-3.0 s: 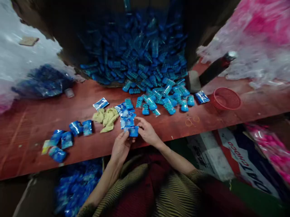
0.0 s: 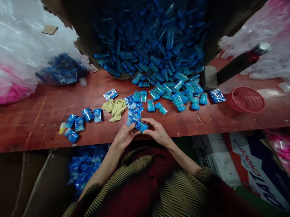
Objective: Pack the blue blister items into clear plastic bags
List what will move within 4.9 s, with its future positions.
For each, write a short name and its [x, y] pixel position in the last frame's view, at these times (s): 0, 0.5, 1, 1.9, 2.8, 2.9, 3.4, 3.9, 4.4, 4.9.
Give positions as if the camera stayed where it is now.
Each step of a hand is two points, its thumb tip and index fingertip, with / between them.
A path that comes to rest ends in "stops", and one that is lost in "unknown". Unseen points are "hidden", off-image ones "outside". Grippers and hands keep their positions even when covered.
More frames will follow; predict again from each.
blue candy container: [142, 127] [140, 127] [140, 126] [142, 129] [144, 129] [144, 128] [144, 129] [143, 127] [142, 126] [82, 125]
blue printed plastic sleeve: [135, 123] [136, 123] [138, 123] [140, 124] [141, 125] [141, 124] [140, 126] [139, 125] [138, 125] [79, 125]
left hand: [137, 123]/[137, 120] [136, 121]/[138, 120] [139, 121]/[138, 121] [140, 128]/[146, 127] [144, 127]/[149, 127] [144, 126]/[148, 128] [145, 129]/[150, 128] [144, 126]/[149, 127] [144, 124]/[149, 125] [88, 122]/[101, 118]
right hand: [141, 132]/[139, 120] [141, 130]/[142, 122] [141, 130]/[142, 125] [144, 141]/[141, 113] [145, 136]/[141, 117] [144, 137]/[141, 117] [146, 134]/[142, 117] [144, 132]/[141, 121] [148, 129]/[140, 118] [136, 118]/[135, 112]

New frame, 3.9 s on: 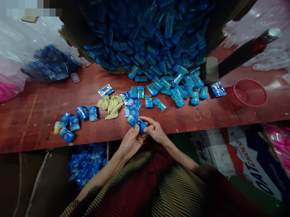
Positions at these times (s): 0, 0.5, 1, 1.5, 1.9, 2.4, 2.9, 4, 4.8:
blue candy container: [140, 125] [139, 123] [77, 124] stops
blue printed plastic sleeve: [136, 122] [135, 122] [75, 124] stops
blue printed plastic sleeve: hidden hidden [130, 113] [131, 109] [129, 112] [129, 116] [126, 119] [129, 111] [131, 112]
left hand: [140, 125]/[147, 124] [141, 122]/[146, 122] [82, 121]/[95, 117] [126, 119]/[127, 119] [130, 116]/[130, 118] [131, 116]/[130, 113] [128, 118]/[127, 120] [131, 111]/[130, 111] [134, 111]/[132, 111]
right hand: [141, 130]/[138, 118] [145, 127]/[137, 115] [133, 115]/[132, 109] [136, 112]/[136, 112] [134, 117]/[133, 116] [131, 113]/[133, 117] [133, 104]/[133, 110] [135, 110]/[134, 108] [136, 111]/[137, 116]

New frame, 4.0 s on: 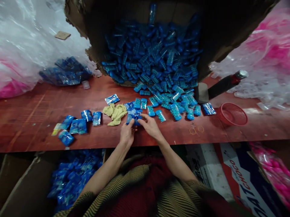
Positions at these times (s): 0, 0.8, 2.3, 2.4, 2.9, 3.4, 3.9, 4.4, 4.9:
blue candy container: [160, 116] [160, 116] [155, 119] [152, 121] [150, 121] [149, 122] [148, 124] [147, 125] [145, 126]
blue printed plastic sleeve: [133, 119] [136, 120] [137, 123] [137, 124] [137, 124] [136, 124] [135, 124] stops
left hand: [135, 119]/[133, 119] [139, 119]/[136, 119] [134, 124]/[136, 128] [135, 124]/[136, 128] [134, 123]/[136, 127] [133, 122]/[135, 125] [131, 122]/[134, 126] stops
right hand: [139, 118]/[137, 117] [140, 119]/[140, 124] [156, 116]/[154, 110] [155, 120]/[153, 112] [151, 123]/[151, 114] [151, 126]/[151, 115] [151, 128]/[151, 118] [149, 129]/[150, 120] [147, 131]/[149, 122]

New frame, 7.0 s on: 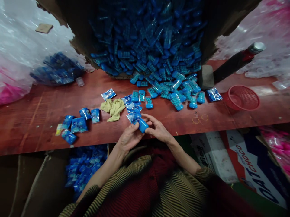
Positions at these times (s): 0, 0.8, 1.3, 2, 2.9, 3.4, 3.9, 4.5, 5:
blue candy container: [142, 124] [141, 125] [143, 127] [143, 126] [84, 124] stops
blue printed plastic sleeve: [135, 118] [136, 119] [136, 120] [137, 121] [81, 125] stops
left hand: [140, 122]/[145, 118] [142, 121]/[146, 120] [143, 126]/[147, 124] [148, 128]/[151, 127] [130, 121]/[130, 120] [133, 118]/[131, 117] [126, 114]/[120, 107] [132, 117]/[130, 114] [139, 116]/[136, 115]
right hand: [144, 130]/[141, 115] [142, 135]/[140, 116] [145, 137]/[139, 117] [145, 131]/[141, 116] [135, 115]/[134, 114] [134, 117]/[135, 118] [136, 116]/[138, 118] [136, 116]/[138, 118] [138, 115]/[140, 121]

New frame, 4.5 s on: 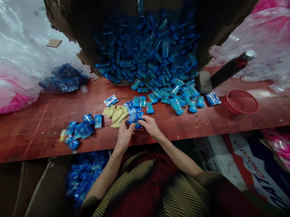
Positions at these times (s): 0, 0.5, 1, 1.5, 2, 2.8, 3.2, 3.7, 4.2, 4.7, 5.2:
blue candy container: [150, 108] [150, 108] [150, 108] [150, 108] [150, 108] [149, 108] [153, 113] [157, 117] [152, 118] [149, 124] [146, 123]
left hand: [134, 122]/[132, 119] [141, 121]/[138, 120] [140, 123]/[138, 123] [137, 123]/[137, 126] [134, 123]/[136, 125] [134, 125]/[135, 129] [133, 125]/[136, 128] [137, 126]/[136, 127] [132, 125]/[135, 128] stops
right hand: [138, 120]/[140, 123] [140, 120]/[142, 125] [140, 123]/[142, 125] [141, 117]/[144, 126] [140, 124]/[139, 117] [148, 110]/[148, 105] [151, 114]/[149, 107] [145, 123]/[140, 113] [152, 121]/[149, 115] [147, 127]/[142, 119] [147, 127]/[142, 121]

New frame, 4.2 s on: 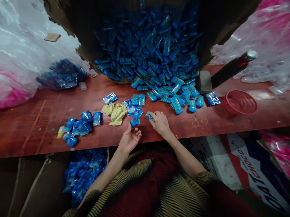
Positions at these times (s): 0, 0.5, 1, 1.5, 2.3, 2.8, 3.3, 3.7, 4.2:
blue candy container: [151, 117] [148, 123] [145, 122] [145, 126] [140, 129] [142, 127] [143, 128] stops
left hand: [131, 124]/[134, 126] [132, 123]/[135, 126] [132, 123]/[135, 126] [135, 123]/[136, 122] [135, 123]/[136, 120] [138, 122]/[138, 121] [139, 122]/[139, 122] [139, 123]/[142, 122] [142, 125]/[144, 120]
right hand: [151, 120]/[149, 113] [146, 125]/[141, 118] [146, 126]/[141, 120] [144, 129]/[140, 122] [143, 133]/[141, 116] [144, 129]/[143, 122] [143, 133]/[143, 119] [146, 135]/[142, 118] [146, 138]/[141, 115]

